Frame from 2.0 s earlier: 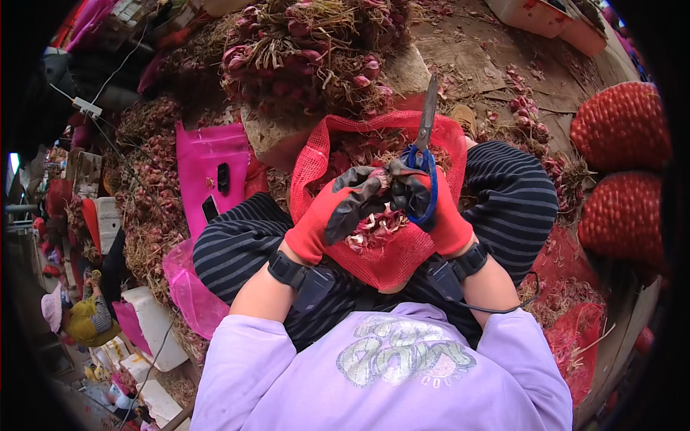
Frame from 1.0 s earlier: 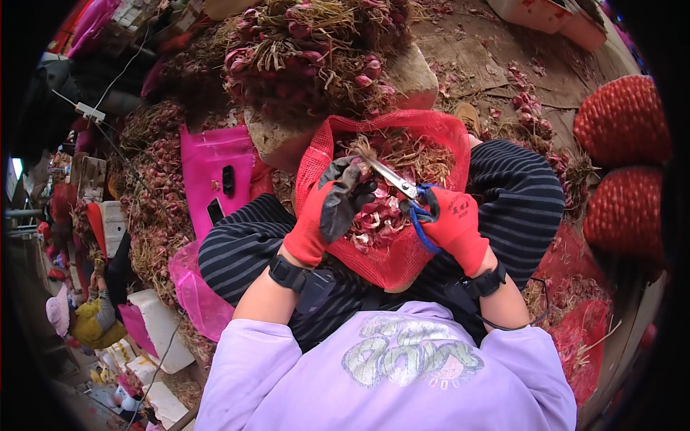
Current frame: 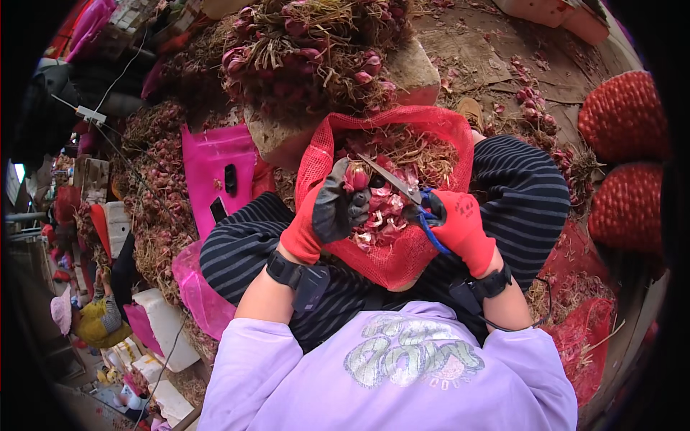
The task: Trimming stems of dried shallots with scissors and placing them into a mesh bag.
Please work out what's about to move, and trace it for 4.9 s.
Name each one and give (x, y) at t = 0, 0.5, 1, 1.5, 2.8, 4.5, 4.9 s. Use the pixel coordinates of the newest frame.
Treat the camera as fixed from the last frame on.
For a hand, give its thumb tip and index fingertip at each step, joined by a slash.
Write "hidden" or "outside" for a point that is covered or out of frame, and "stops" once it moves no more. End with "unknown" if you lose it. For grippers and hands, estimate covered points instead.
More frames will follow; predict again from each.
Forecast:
blue-handled scissors: (414, 196) (413, 198) (419, 184) (429, 169) (429, 167) (414, 183) (412, 185)
red shallot: (357, 177) (356, 182) (355, 185) (386, 186) (386, 185) (352, 166) (347, 162)
left hand: (337, 159)/(365, 177) (342, 164)/(363, 182) (357, 167)/(368, 182) (380, 194)/(387, 178) (378, 195)/(386, 181) (331, 162)/(352, 151) (324, 157)/(345, 146)
right hand: (414, 216)/(426, 204) (414, 220)/(427, 196) (411, 202)/(414, 187) (405, 189)/(401, 182) (417, 177)/(418, 168) (410, 202)/(424, 186) (408, 205)/(425, 188)

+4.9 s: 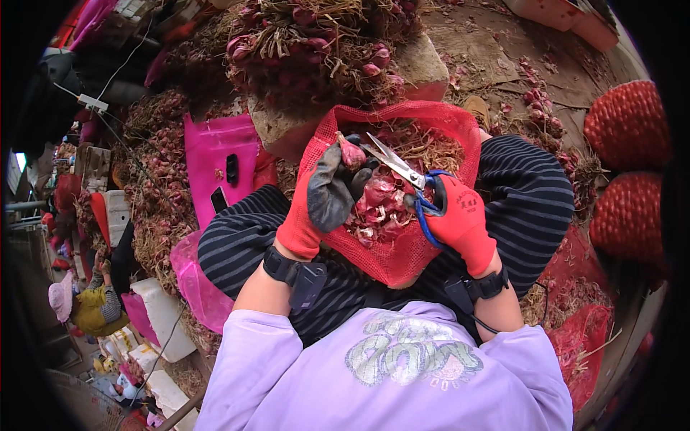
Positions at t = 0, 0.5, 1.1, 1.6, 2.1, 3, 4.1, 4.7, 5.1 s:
blue-handled scissors: (417, 181) (415, 183) (414, 182) (421, 173) (429, 161) (457, 155) (429, 165) (428, 168) (425, 162)
red shallot: (353, 155) (357, 160) (370, 169) (392, 183) (393, 182) (381, 180) (393, 196) (393, 181) (393, 190)
left hand: (329, 149)/(350, 139) (335, 153)/(354, 138) (354, 172)/(369, 171) (392, 192)/(396, 168) (393, 191)/(396, 172) (382, 190)/(381, 175) (377, 189)/(375, 185) (370, 186)/(376, 181) (386, 192)/(384, 181)
right hand: (412, 202)/(430, 185) (413, 202)/(430, 186) (412, 201)/(427, 186) (404, 190)/(406, 177) (406, 189)/(408, 184) (425, 174)/(423, 170) (407, 186)/(406, 182) (414, 193)/(404, 185) (405, 186)/(400, 185)

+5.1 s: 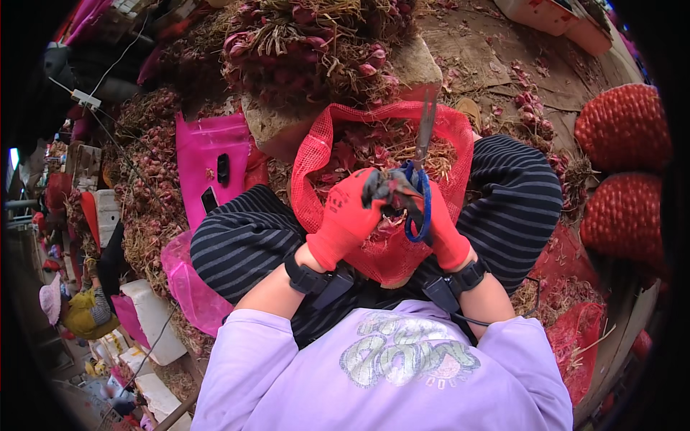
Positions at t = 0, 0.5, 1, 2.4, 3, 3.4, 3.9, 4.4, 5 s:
blue-handled scissors: (418, 162) (432, 160) (470, 155) (438, 158) (414, 175) (426, 160) (421, 173) (400, 168) (422, 156)
red shallot: (386, 189) (400, 185) (438, 164) (395, 186) (382, 175) (392, 183) (390, 190) (376, 176) (393, 178)
left hand: (380, 191)/(377, 180) (386, 187)/(386, 183) (402, 227)/(405, 199) (387, 186)/(392, 169) (377, 191)/(377, 166) (383, 200)/(385, 161) (384, 198)/(389, 187) (383, 184)/(387, 177) (383, 179)/(387, 170)
right hand: (398, 185)/(393, 184) (407, 198)/(400, 176) (444, 165)/(429, 155) (415, 182)/(409, 169) (397, 189)/(402, 182) (406, 179)/(406, 170) (398, 187)/(400, 184) (393, 186)/(395, 174) (403, 170)/(395, 166)

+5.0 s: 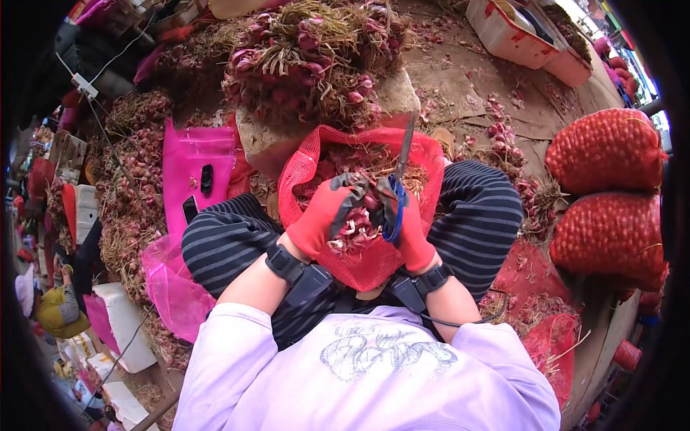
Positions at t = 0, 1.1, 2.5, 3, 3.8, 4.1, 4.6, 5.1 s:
blue-handled scissors: (398, 176) (412, 179) (406, 179) (372, 191) (397, 151) (384, 158) (388, 140) (359, 141)
red shallot: (371, 194) (378, 194) (303, 190) hidden hidden hidden hidden hidden
shallot cluster with dry stem: hidden hidden hidden hidden hidden hidden (286, 85) (252, 92)
left hand: (362, 194)/(366, 186) (371, 203)/(372, 189) (299, 206)/(297, 169) (213, 298)/(212, 291) (198, 173)/(195, 159) (293, 77)/(295, 87) (289, 78)/(293, 82) (259, 99)/(257, 84)
right hand: (380, 187)/(373, 184) (398, 188)/(385, 184) (387, 193)/(389, 178) (372, 213)/(377, 196) (408, 182)/(421, 150) (387, 182)/(404, 157) (383, 162)/(397, 145) (356, 162)/(356, 166)

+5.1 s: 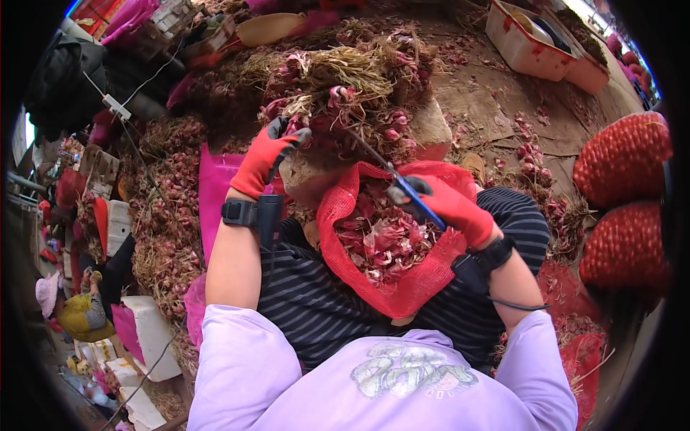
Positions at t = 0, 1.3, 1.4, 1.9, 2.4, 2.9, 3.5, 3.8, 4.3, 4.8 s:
blue-handled scissors: (397, 178) (356, 155) (353, 152) (370, 145) (371, 139) (376, 152) (338, 173) (337, 175) (356, 158) (356, 163)
shallot cluster with dry stem: (291, 126) (280, 140) (286, 136) hidden hidden hidden hidden hidden hidden hidden
left hand: (298, 133)/(295, 118) (280, 148)/(284, 125) (288, 152)/(292, 130) (342, 198)/(352, 185) (356, 189)/(359, 168) (342, 193)/(349, 188) (346, 186)/(350, 183) (339, 193)/(342, 190) (343, 192)/(346, 190) (301, 184)/(310, 171)
right hand: (394, 199)/(394, 202) (361, 158)/(355, 178) (353, 157)/(352, 167) (368, 166)/(366, 167) (362, 167)/(370, 159) (369, 166)/(373, 167) (339, 210)/(354, 187) (341, 215)/(354, 192) (359, 194)/(375, 171) (360, 193)/(370, 174)

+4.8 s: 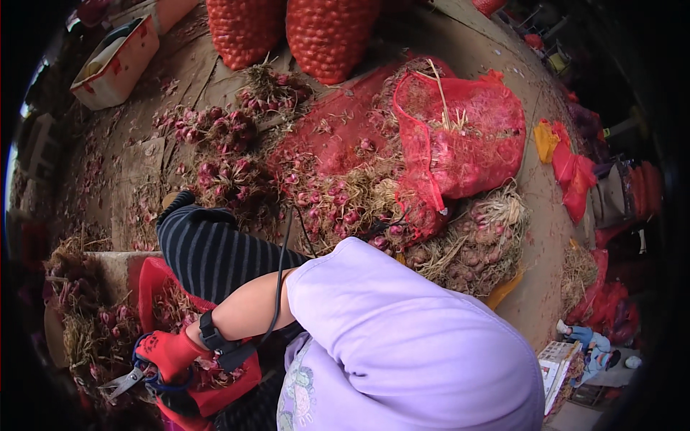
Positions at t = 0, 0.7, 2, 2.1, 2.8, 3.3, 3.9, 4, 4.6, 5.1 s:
blue-handled scissors: (137, 376) (139, 331) (138, 328) (137, 330) (147, 322) (122, 280) (102, 266) (130, 304) (176, 338) (193, 317)
shallot cluster with dry stem: hidden (156, 361) (158, 353) (158, 354) (168, 355) (150, 382) (158, 368) (160, 371) (183, 358) (167, 361)
left hand: (169, 396)/(159, 383) (150, 374)/(150, 363) (180, 372)/(163, 366) (181, 372)/(163, 366) (177, 362)/(156, 356) (147, 385)/(144, 377) (153, 377)/(150, 363) (157, 381)/(153, 367) (179, 365)/(180, 348) (163, 376)/(160, 357)
right hand: (159, 378)/(145, 363) (154, 348)/(149, 344) (160, 345)/(156, 349) (160, 345)/(156, 351) (161, 345)/(156, 339) (131, 301)/(130, 300) (105, 278)/(106, 278) (144, 320)/(138, 316) (182, 348)/(179, 347) (205, 339)/(206, 327)

